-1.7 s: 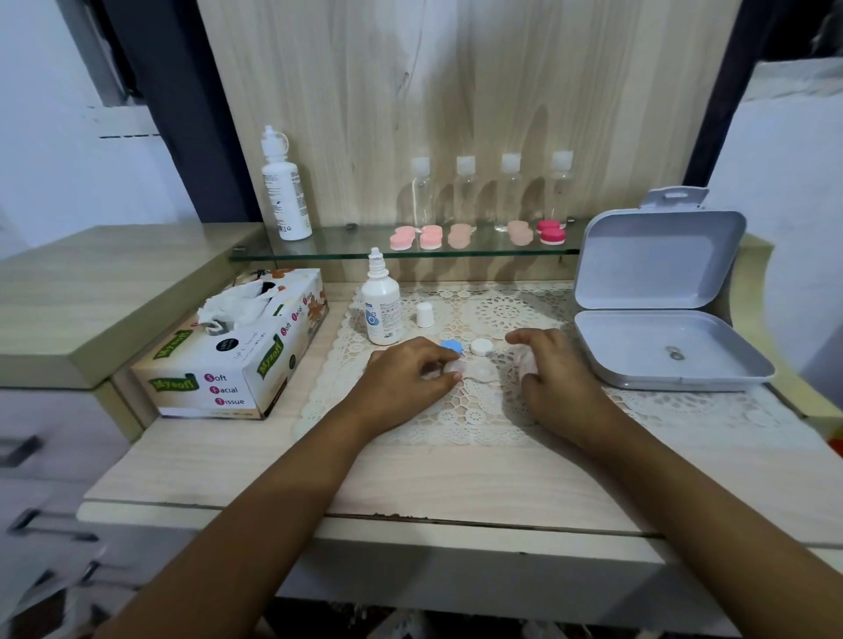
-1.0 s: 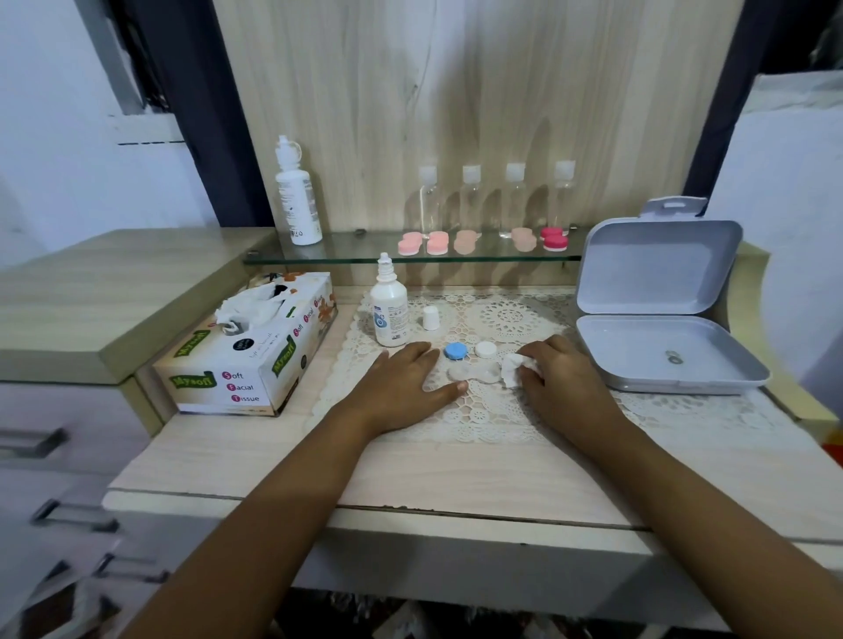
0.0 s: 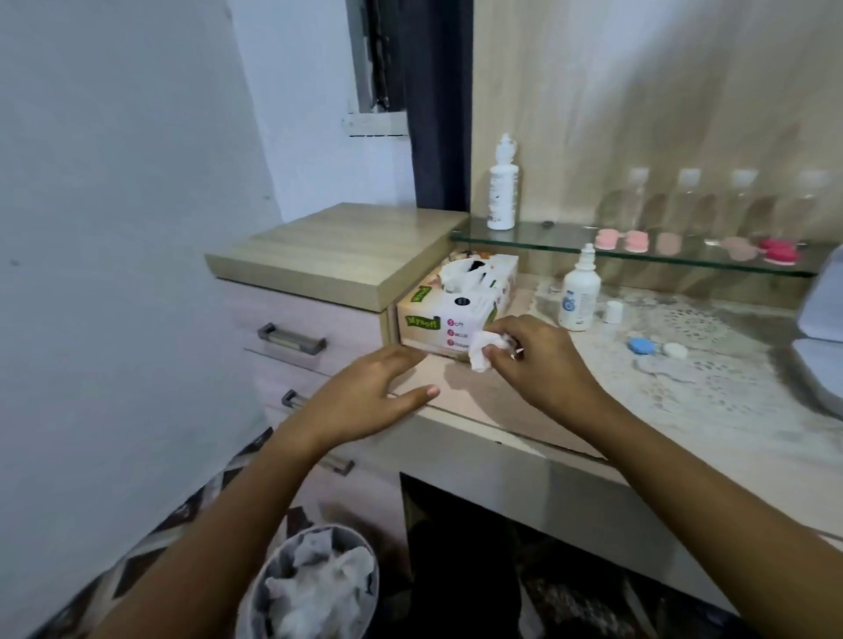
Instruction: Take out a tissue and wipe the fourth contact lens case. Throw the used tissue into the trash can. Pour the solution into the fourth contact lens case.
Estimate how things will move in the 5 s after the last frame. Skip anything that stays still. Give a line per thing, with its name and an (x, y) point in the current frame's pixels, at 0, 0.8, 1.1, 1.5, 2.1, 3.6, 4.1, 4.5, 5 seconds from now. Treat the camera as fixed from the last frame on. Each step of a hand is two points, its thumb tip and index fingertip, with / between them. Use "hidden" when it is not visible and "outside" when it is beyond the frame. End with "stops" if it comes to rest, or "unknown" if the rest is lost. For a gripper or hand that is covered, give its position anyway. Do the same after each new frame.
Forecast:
crumpled white tissue: (486, 348) (286, 528) (286, 562) (297, 567) (297, 558) hidden hidden hidden hidden
clear contact lens case: (666, 369) hidden hidden hidden hidden hidden (650, 361) stops
left hand: (438, 384)/(433, 344) (266, 574)/(254, 544) (273, 606)/(260, 579) (278, 602)/(264, 575) (249, 508)/(238, 476) (613, 330)/(602, 291) (641, 367)/(632, 348) (608, 308)/(597, 298) (597, 306)/(563, 279)
right hand: (486, 341)/(481, 322) (297, 521)/(290, 512) (303, 570)/(292, 543) (309, 577)/(313, 553) (270, 485)/(272, 457) (634, 323)/(635, 283) (662, 368)/(663, 351) stops

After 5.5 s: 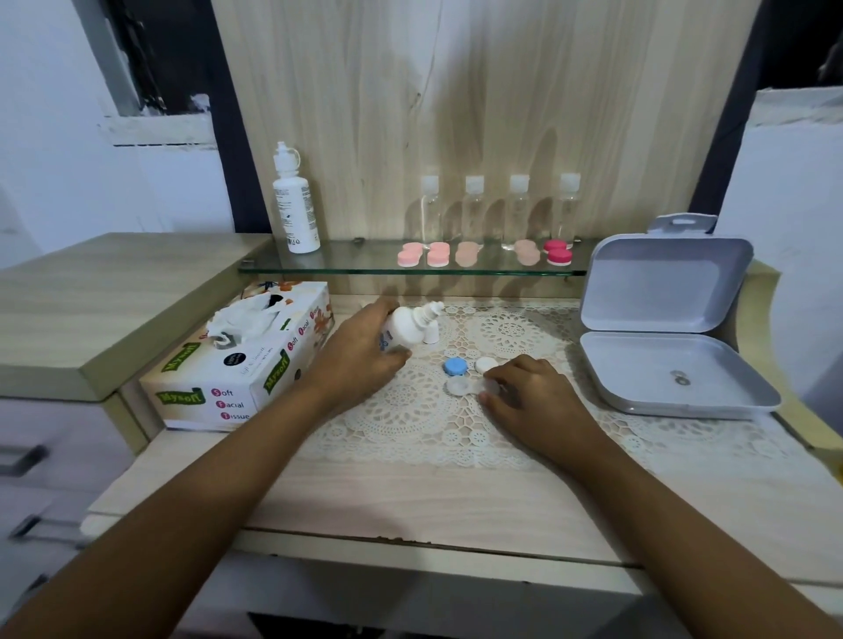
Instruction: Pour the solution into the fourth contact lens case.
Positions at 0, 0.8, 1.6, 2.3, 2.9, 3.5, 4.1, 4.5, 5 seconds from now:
small white solution bottle: (406, 327) (412, 360) (414, 358) (418, 354) (443, 363) (444, 361) (436, 352) (398, 318) (396, 322)
left hand: (414, 348)/(407, 307) (392, 374)/(414, 335) (393, 370)/(420, 337) (389, 370)/(416, 330) (419, 364)/(448, 337) (418, 368)/(447, 336) (434, 374)/(437, 325) (423, 322)/(393, 299) (422, 319)/(365, 281)

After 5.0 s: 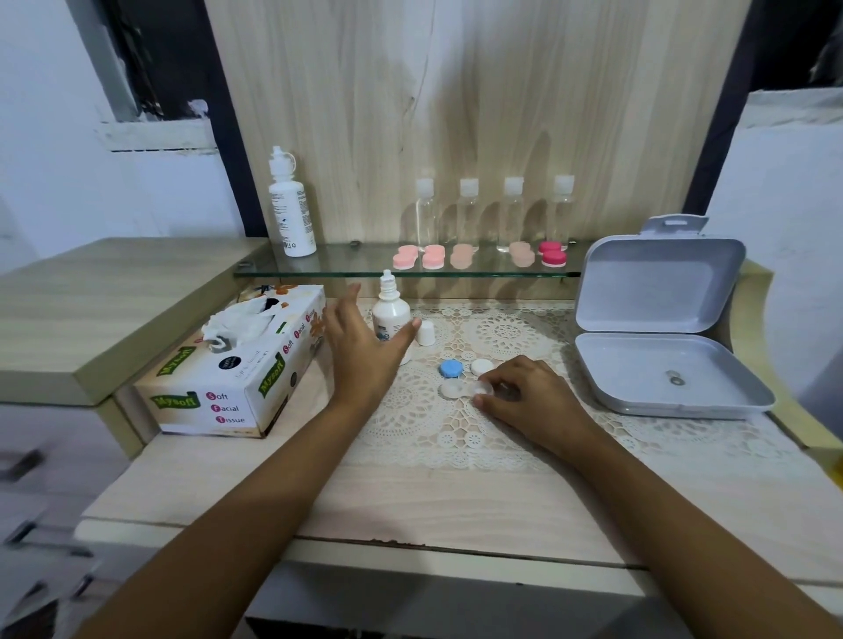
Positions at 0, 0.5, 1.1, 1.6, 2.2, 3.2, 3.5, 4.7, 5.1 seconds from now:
blue lens case cap: (450, 368) (454, 368) (457, 368) (452, 384) stops
left hand: (417, 322)/(360, 284) (468, 353)/(446, 334) (467, 369)/(468, 355) (461, 388)/(467, 366) (452, 386)/(464, 360) (461, 396)/(469, 339) (453, 396)/(464, 335) (462, 391)/(461, 382) (461, 391)/(460, 381)
right hand: (472, 392)/(474, 378) (471, 394)/(474, 381) (471, 394)/(474, 377) (469, 394)/(474, 376) (470, 392)/(473, 376) (471, 391)/(473, 378) (471, 391)/(472, 379) (494, 366)/(479, 341) (483, 365)/(478, 348)

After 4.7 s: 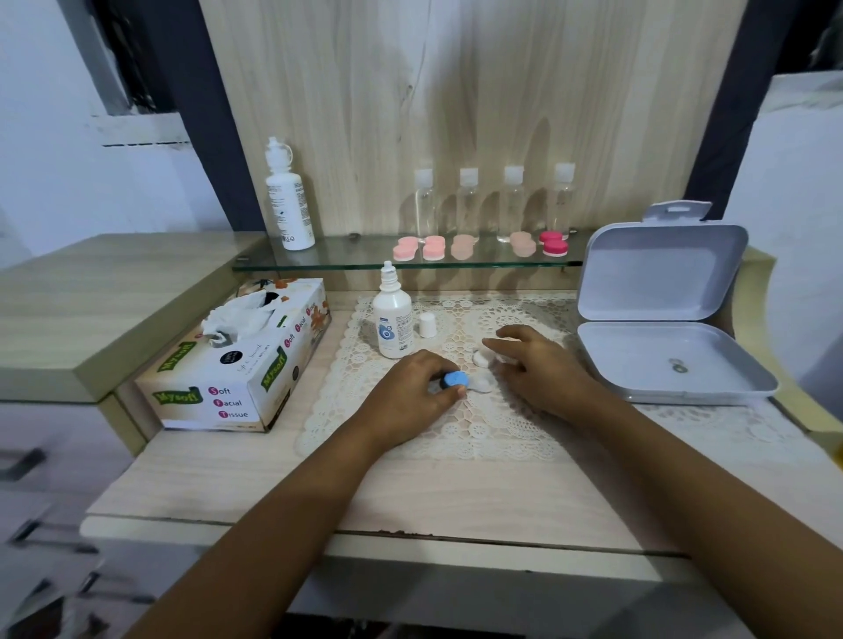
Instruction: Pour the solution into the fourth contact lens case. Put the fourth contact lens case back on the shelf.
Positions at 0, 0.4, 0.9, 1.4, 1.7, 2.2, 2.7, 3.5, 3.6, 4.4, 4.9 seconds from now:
clear contact lens case: (472, 383) (471, 382) (469, 383) (470, 383) (470, 384) (470, 384) (470, 384) (473, 376) (479, 358) (492, 246) (489, 246)
blue lens case cap: (457, 378) (455, 378) (454, 378) (456, 378) (456, 377) (455, 379) (456, 379) (460, 370) (466, 352) (490, 240) (487, 236)
white lens case cap: (483, 357) (483, 357) (480, 378) (481, 377) (482, 377) (483, 378) (483, 379) (487, 372) (493, 354) (495, 249) (491, 246)
left hand: (465, 382)/(463, 373) (464, 383)/(463, 372) (464, 383)/(462, 369) (465, 382)/(463, 369) (465, 382)/(463, 369) (465, 382)/(463, 368) (465, 382)/(463, 369) (467, 382)/(461, 343) (471, 384)/(463, 343) (469, 382)/(458, 347) (469, 383)/(458, 347)
right hand: (497, 357)/(481, 332) (485, 356)/(480, 339) (478, 380)/(470, 359) (472, 385)/(477, 366) (480, 380)/(473, 349) (476, 380)/(473, 351) (478, 381)/(470, 353) (480, 376)/(479, 364) (486, 356)/(488, 345) (487, 245)/(509, 247) (482, 238)/(508, 242)

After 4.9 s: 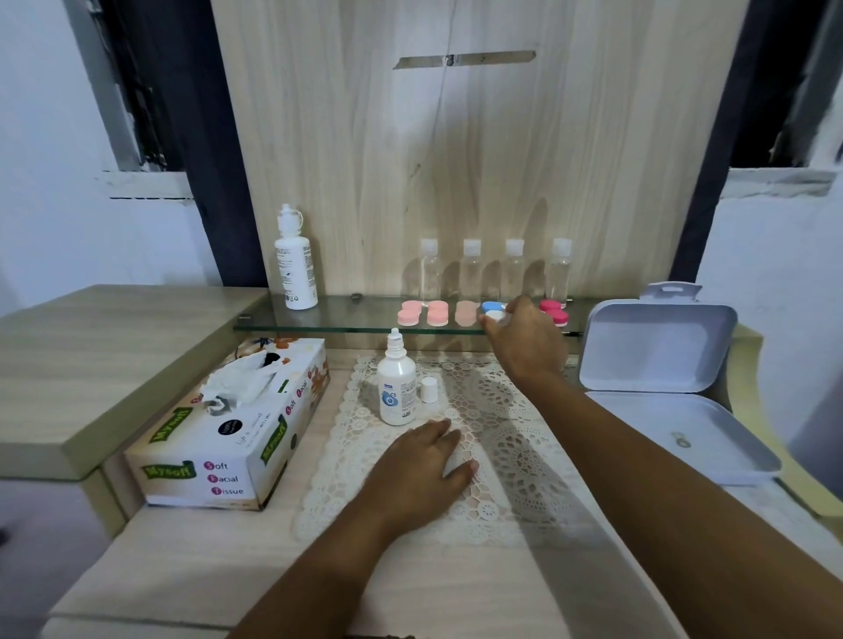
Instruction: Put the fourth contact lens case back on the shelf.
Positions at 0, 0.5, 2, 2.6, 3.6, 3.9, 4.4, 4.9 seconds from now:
clear contact lens case: hidden (526, 315) (479, 457) stops
peach lens case cap: hidden (523, 305) (465, 452) (466, 454) (464, 456) (465, 457) (463, 424) (472, 423)
peach lens case cap: hidden (527, 316) (492, 452) stops
left hand: (476, 455)/(462, 415) (476, 457)/(462, 417) (475, 454)/(477, 429) (460, 457)/(468, 438) (470, 467)/(485, 429) (462, 470)/(489, 425) (466, 427)/(472, 409) (471, 419)/(481, 413)
right hand: (486, 307)/(510, 310) (523, 308)/(544, 313) (482, 460)/(481, 444) stops

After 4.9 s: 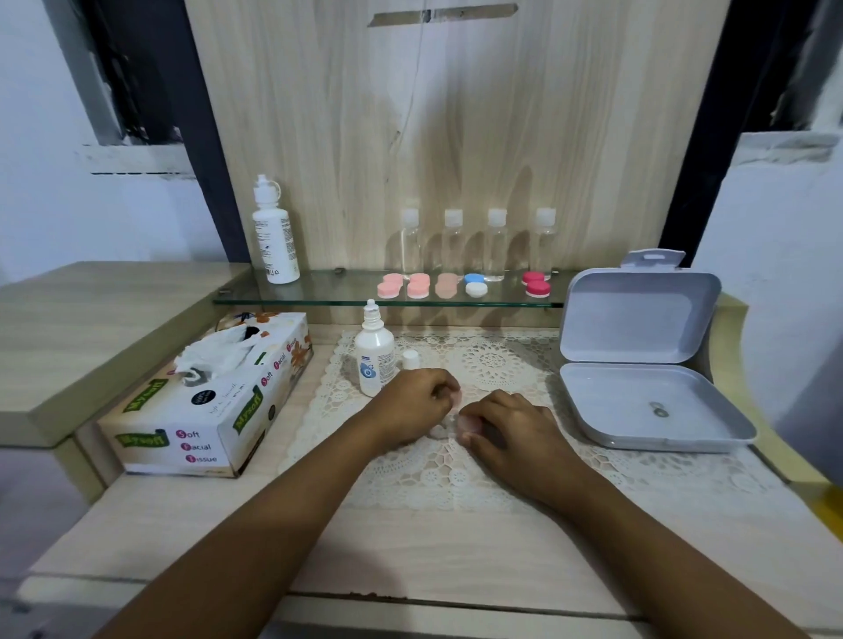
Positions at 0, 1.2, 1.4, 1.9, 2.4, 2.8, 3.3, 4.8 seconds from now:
peach lens case cap: (468, 423) (468, 425) (466, 426) (467, 425) (466, 424) (466, 424) (468, 424) (486, 400)
left hand: (450, 390)/(461, 384) (449, 429)/(447, 417) stops
right hand: (459, 427)/(454, 414) (452, 431)/(461, 419) (457, 434)/(452, 420) (450, 430)/(451, 397) (455, 431)/(458, 413) (454, 434)/(454, 406) (462, 436)/(447, 395) (494, 392)/(489, 373)

